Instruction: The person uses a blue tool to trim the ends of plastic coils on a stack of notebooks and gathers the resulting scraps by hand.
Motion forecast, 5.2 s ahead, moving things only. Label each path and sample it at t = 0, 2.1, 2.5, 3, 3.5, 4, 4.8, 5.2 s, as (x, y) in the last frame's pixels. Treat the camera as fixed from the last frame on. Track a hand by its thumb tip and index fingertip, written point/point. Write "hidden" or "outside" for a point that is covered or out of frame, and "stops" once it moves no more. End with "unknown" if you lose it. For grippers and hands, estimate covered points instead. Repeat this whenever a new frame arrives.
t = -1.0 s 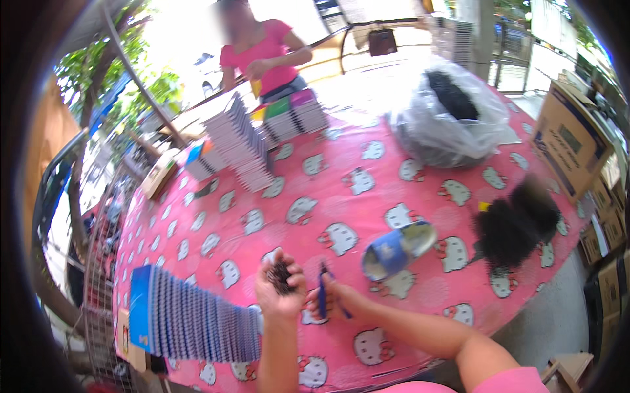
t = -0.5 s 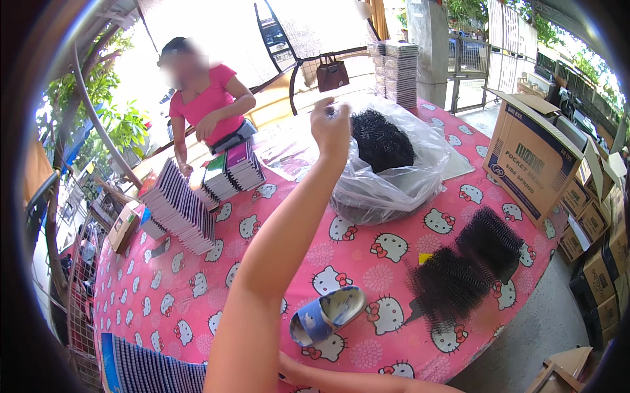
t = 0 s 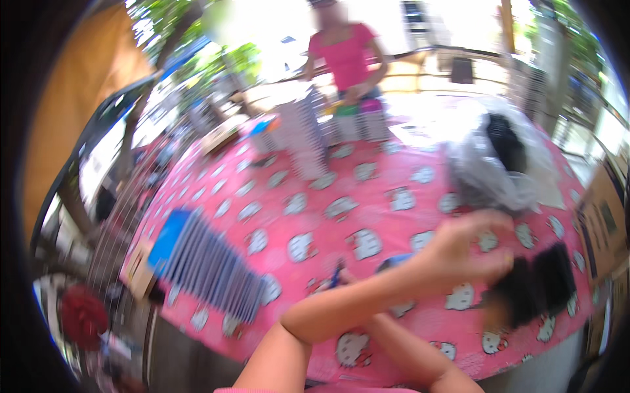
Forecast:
blue-handled cutting pliers: (337, 275) (219, 300) (213, 294) (217, 294) (214, 302) (216, 301) (221, 300) (229, 305)
left hand: (488, 253)/(491, 215) (191, 261)/(193, 270) (189, 262)/(190, 268) (192, 261)/(191, 270) (193, 263)/(190, 273) (199, 270)/(190, 276) stops
right hand: (330, 290)/(320, 284) (214, 308)/(222, 299) (212, 302)/(219, 292) (212, 303)/(222, 290) (214, 312)/(219, 292) (218, 310)/(220, 288) (227, 311)/(222, 289) (229, 317)/(232, 295)

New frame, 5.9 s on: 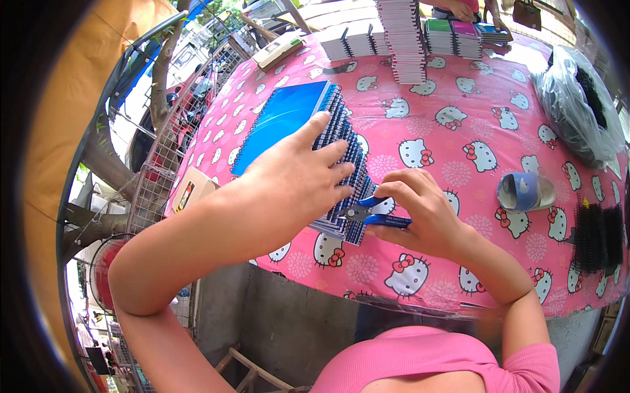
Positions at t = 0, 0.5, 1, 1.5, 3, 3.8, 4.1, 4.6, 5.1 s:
blue-handled cutting pliers: (370, 213) (357, 210) (366, 217) (361, 209) (379, 220) (384, 223) (391, 216) (390, 222) (378, 213)
left hand: (302, 204)/(343, 183) (304, 195)/(323, 192) (302, 197)/(315, 194) (309, 202)/(313, 200) (318, 208)/(315, 208) (322, 205)/(322, 203) (321, 206)/(319, 203) (322, 207)/(319, 206) (315, 209)/(316, 209)
right hand: (372, 229)/(379, 194) (359, 222)/(364, 189) (358, 214)/(370, 214) (361, 218)/(372, 208) (376, 232)/(381, 215) (384, 237)/(382, 214) (387, 234)/(388, 207) (388, 240)/(389, 213) (376, 229)/(373, 197)

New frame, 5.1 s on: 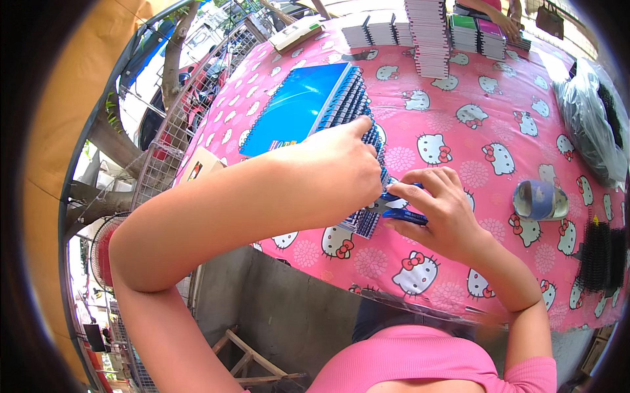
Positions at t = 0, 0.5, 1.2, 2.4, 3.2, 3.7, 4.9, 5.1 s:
blue-handled cutting pliers: (396, 208) (387, 228) (387, 216) (389, 224) (392, 232) (400, 235) (394, 230) (384, 229)
stack of blue spiral notebooks: (327, 133) (327, 133) (327, 133) (327, 133) (331, 152) (331, 153) (323, 151) (321, 147)
left hand: (329, 199)/(331, 198) (330, 201)/(328, 200) (337, 208)/(342, 200) (340, 215)/(351, 202) (296, 204)/(317, 188) (295, 201)/(322, 186) (307, 193)/(310, 181) (305, 194)/(308, 180)
right hand: (391, 225)/(392, 191) (377, 213)/(383, 223) (384, 226)/(392, 211) (383, 237)/(387, 209) (385, 227)/(395, 225) (405, 248)/(400, 226) (388, 242)/(394, 217) (386, 240)/(388, 214)

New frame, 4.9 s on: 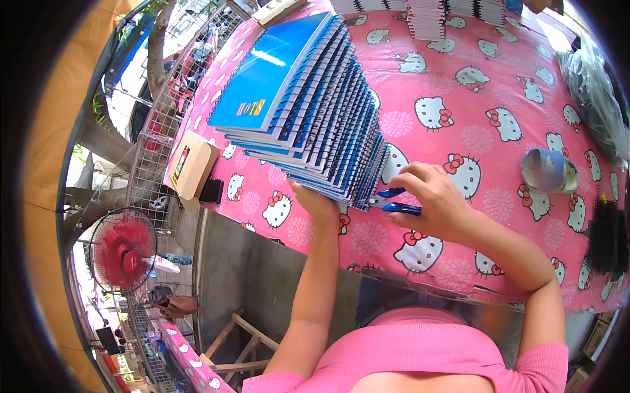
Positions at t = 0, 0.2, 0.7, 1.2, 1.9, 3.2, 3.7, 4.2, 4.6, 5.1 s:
blue-handled cutting pliers: (394, 201) (382, 201) (392, 201) (385, 205) (387, 203) (390, 205) (374, 208) (393, 213) (387, 205) (388, 206)
stack of blue spiral notebooks: (313, 120) (311, 117) (312, 127) (306, 125) stops
right hand: (388, 215)/(394, 187) (385, 213)/(386, 184) (391, 213)/(395, 185) (378, 213)/(389, 198) (381, 216)/(393, 195) (388, 216)/(394, 191) (379, 214)/(395, 204) (380, 211)/(396, 202) (392, 214)/(393, 190) (393, 216)/(401, 194)

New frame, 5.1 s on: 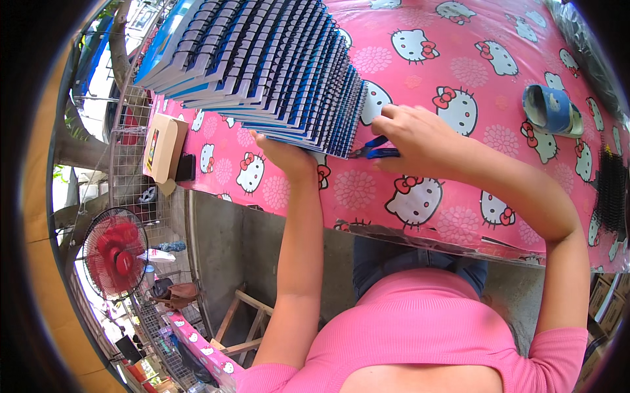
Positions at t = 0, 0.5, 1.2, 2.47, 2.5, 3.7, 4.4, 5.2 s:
blue-handled cutting pliers: (373, 149) (389, 156) (393, 156) (429, 152) stops
stack of blue spiral notebooks: (271, 79) (276, 78) (279, 63) (266, 7) (269, 5) outside outside outside
left hand: (263, 119)/(268, 101) (259, 124)/(273, 104) (265, 124)/(276, 105) (331, 71)/(292, 62) (331, 66)/(292, 58) (308, 2)/outside outside (355, 87)/(333, 65)
right hand: (382, 161)/(388, 135) (371, 154)/(396, 148) (373, 154)/(402, 147) (390, 53)/(392, 20) (402, 45)/(405, 15) (427, 40)/(435, 24) (426, 41)/(433, 24) (445, 128)/(440, 87)

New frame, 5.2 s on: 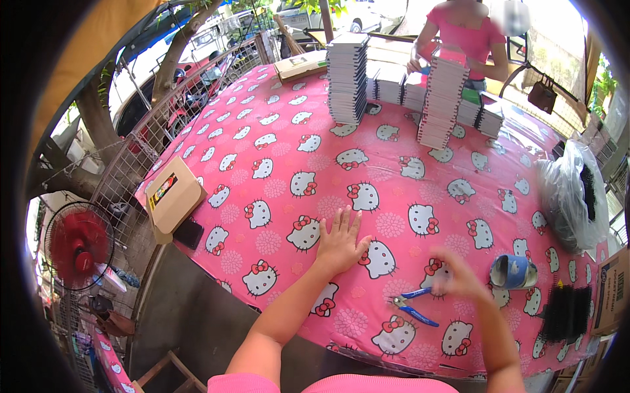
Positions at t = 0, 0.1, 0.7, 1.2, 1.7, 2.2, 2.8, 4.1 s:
blue-handled cutting pliers: (411, 304) (414, 309) (495, 326) (495, 324) (491, 330) (485, 332) (519, 333) (519, 333)
left hand: (371, 238)/(359, 212) (377, 238)/(364, 211) (377, 241)/(365, 214) (369, 236)/(360, 210) (360, 305)/(360, 270) (355, 297)/(352, 268) (355, 293)/(352, 263) (355, 288)/(352, 260)
right hand: (430, 286)/(434, 255) (423, 328)/(431, 293) (485, 339)/(509, 318) (487, 337)/(508, 314) (484, 345)/(505, 320) (473, 345)/(495, 321) (508, 310)/(533, 270) (500, 339)/(511, 315)

